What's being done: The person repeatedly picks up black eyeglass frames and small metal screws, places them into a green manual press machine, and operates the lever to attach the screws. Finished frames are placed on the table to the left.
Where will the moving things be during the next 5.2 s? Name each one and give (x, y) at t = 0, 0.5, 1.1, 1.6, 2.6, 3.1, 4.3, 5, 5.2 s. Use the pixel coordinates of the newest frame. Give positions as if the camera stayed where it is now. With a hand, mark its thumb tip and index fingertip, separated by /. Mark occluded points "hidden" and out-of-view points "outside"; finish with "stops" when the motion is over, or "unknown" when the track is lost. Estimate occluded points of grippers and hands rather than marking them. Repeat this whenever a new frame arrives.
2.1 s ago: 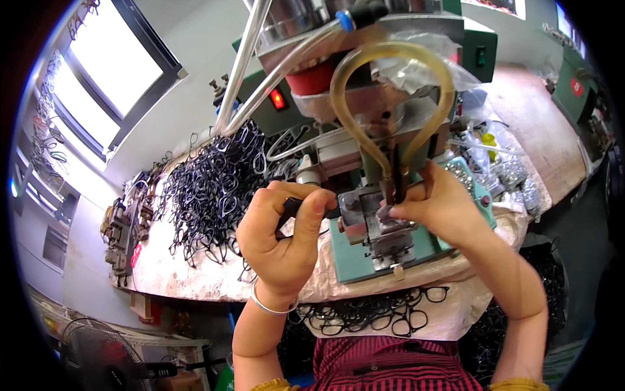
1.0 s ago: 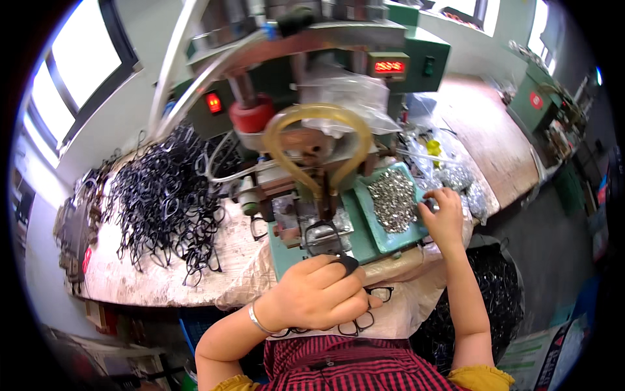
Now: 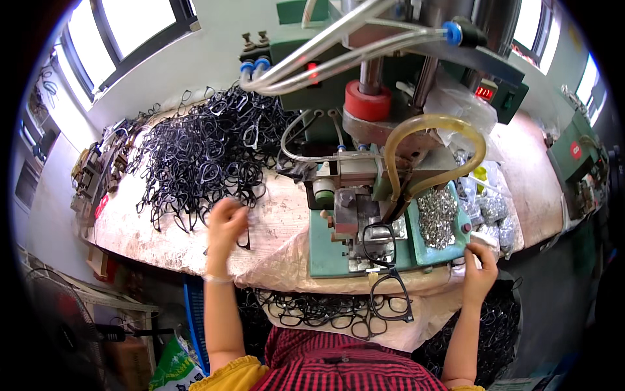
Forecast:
black eyeglass frame: (240, 227) (248, 224) (394, 266) (389, 271) (384, 271) (384, 271) hidden hidden hidden
black eyeglass frame: hidden hidden hidden hidden (252, 224) (274, 223) (387, 271) stops
left hand: (246, 209)/(242, 210) (233, 211)/(232, 212) (378, 277)/(387, 275) (370, 290)/(387, 273) (250, 218)/(248, 215) (265, 229)/(270, 219) outside (258, 219)/(261, 208) (249, 202)/(246, 187)
right hand: (468, 254)/(471, 247) (393, 212)/(405, 191) (424, 219)/(430, 203) (440, 193)/(440, 192) (444, 239)/(446, 232) (390, 218)/(404, 190) (461, 212)/(460, 207) (440, 239)/(443, 232) (402, 215)/(410, 197)

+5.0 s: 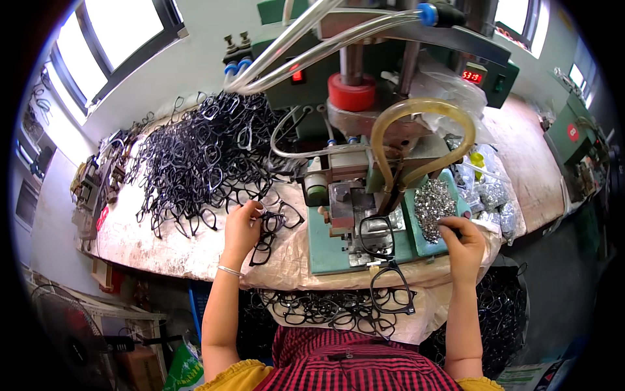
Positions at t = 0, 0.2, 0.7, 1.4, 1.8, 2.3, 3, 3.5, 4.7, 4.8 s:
black eyeglass frame: hidden (247, 205) (295, 197) (387, 264) (387, 265) (387, 265) (387, 265) hidden hidden hidden
black eyeglass frame: hidden hidden hidden hidden hidden hidden (252, 225) (385, 260) stops
left hand: (258, 220)/(259, 209) (246, 204)/(243, 189) (281, 205)/(289, 187) (376, 277)/(394, 266) (220, 228)/(220, 222) (243, 215)/(249, 205) (240, 203)/(241, 208) (391, 245)/(400, 261) (258, 215)/(258, 211) (235, 206)/(241, 202)
right hand: (440, 230)/(443, 222) (399, 207)/(406, 189) (387, 215)/(398, 184) (421, 205)/(421, 197) (451, 204)/(450, 199) (462, 232)/(464, 225) (384, 210)/(397, 179) (434, 213)/(439, 205) (456, 231)/(459, 226) (455, 238)/(459, 232)

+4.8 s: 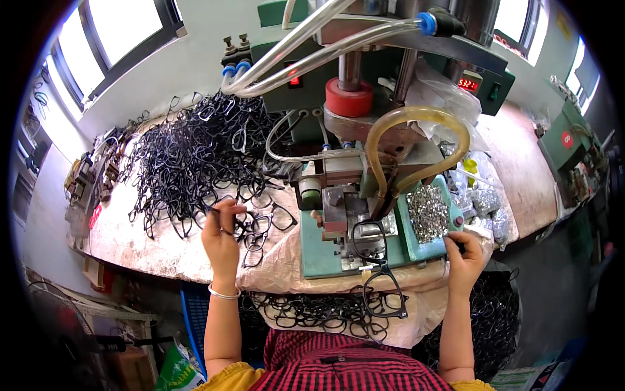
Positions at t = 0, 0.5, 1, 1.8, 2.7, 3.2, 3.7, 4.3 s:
black eyeglass frame: (230, 221) (268, 236) (367, 278) (376, 267) (376, 267) hidden hidden hidden
black eyeglass frame: hidden hidden hidden hidden (201, 189) (240, 274) (376, 262) (374, 268)
left hand: (227, 208)/(234, 204) (276, 218)/(270, 226) (370, 262)/(379, 277) (230, 225)/(236, 218) (183, 170)/(202, 161) (244, 239)/(279, 267) (384, 255)/(397, 277) (304, 277)/(318, 282)
right hand: (447, 242)/(450, 236) (383, 213)/(398, 191) (399, 221)/(400, 197) (443, 208)/(440, 204) (403, 211)/(405, 203) (376, 213)/(385, 186) (424, 217)/(429, 210) (441, 219)/(446, 217)

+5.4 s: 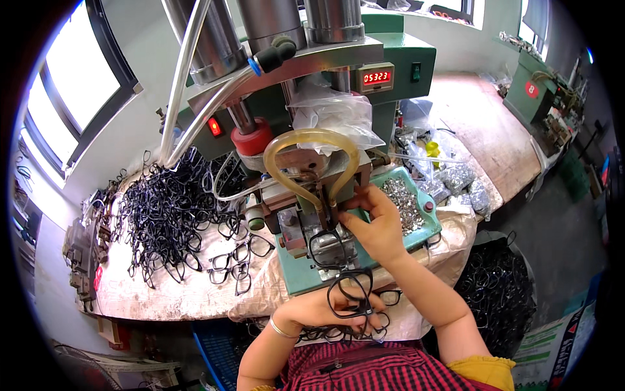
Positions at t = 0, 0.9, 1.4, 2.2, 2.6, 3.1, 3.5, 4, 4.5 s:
black eyeglass frame: hidden hidden (247, 241) (226, 250) (240, 260) (314, 297) (340, 272) (346, 273) (346, 273)
left hand: (363, 321)/(383, 307) (347, 262)/(364, 275) (282, 299)/(285, 296) (210, 233)/(224, 227) (225, 251)/(240, 252) (295, 264)/(311, 272) (342, 256)/(354, 268) (249, 311)/(249, 305) (222, 265)/(219, 253)
right hand: (339, 214)/(345, 192) (395, 216)/(396, 205) (429, 205)/(425, 201) (400, 233)/(398, 224) (340, 221)/(350, 195) (361, 226)/(359, 209) (384, 218)/(386, 212) (417, 199)/(416, 193) (422, 225)/(423, 220)

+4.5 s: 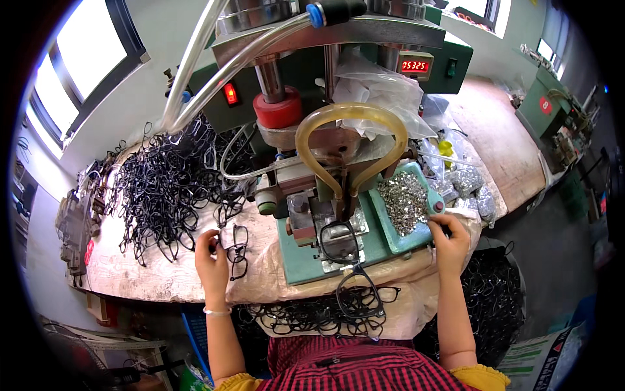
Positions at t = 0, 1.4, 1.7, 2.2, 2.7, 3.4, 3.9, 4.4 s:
black eyeglass frame: (215, 246) (352, 267) (350, 270) (350, 270) (350, 270) hidden hidden hidden
black eyeglass frame: hidden hidden hidden hidden (181, 240) (258, 257) hidden hidden
left hand: (219, 246)/(216, 233) (345, 278)/(360, 265) (318, 389)/(334, 390) (226, 253)/(227, 246) (183, 235)/(180, 233) (271, 258)/(279, 253) (377, 289)/(389, 279) (221, 247)/(216, 244)
right hand: (431, 225)/(432, 220) (392, 210)/(394, 202) (430, 195)/(430, 191) (398, 184)/(400, 176) (381, 216)/(387, 201) (359, 230)/(362, 196) (402, 205)/(404, 204) (377, 199)/(380, 191)

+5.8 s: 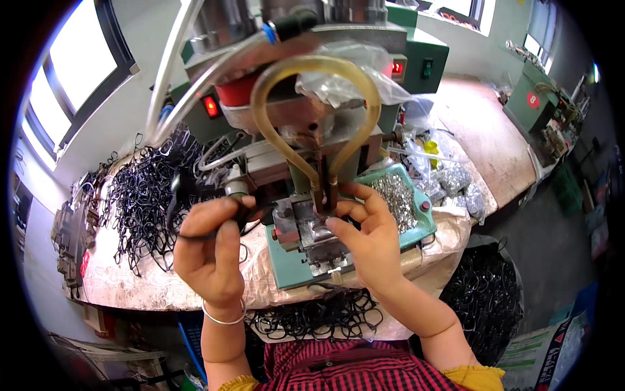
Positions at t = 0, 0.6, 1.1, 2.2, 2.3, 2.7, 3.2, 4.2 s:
black eyeglass frame: (220, 220) (338, 271) (336, 273) (336, 273) (336, 273) hidden hidden hidden
black eyeglass frame: hidden hidden hidden (220, 255) (192, 267) (331, 291) (335, 268) (341, 273)
black eyeglass frame: hidden (236, 241) (236, 241) (236, 241) (236, 241) (236, 241) (236, 241) (214, 250)
left hand: (234, 224)/(233, 204) (335, 280)/(344, 266) (155, 277)/(155, 271) (191, 241)/(213, 240) (167, 255)/(203, 240) (335, 263)/(343, 277) (325, 258)/(351, 281) (209, 234)/(209, 242)
right hand: (332, 223)/(341, 187) (368, 192)/(372, 185) (410, 198)/(411, 195) (335, 216)/(344, 188) (331, 218)/(341, 187) (377, 211)/(382, 199) (378, 195)/(379, 190) (393, 233)/(397, 226)

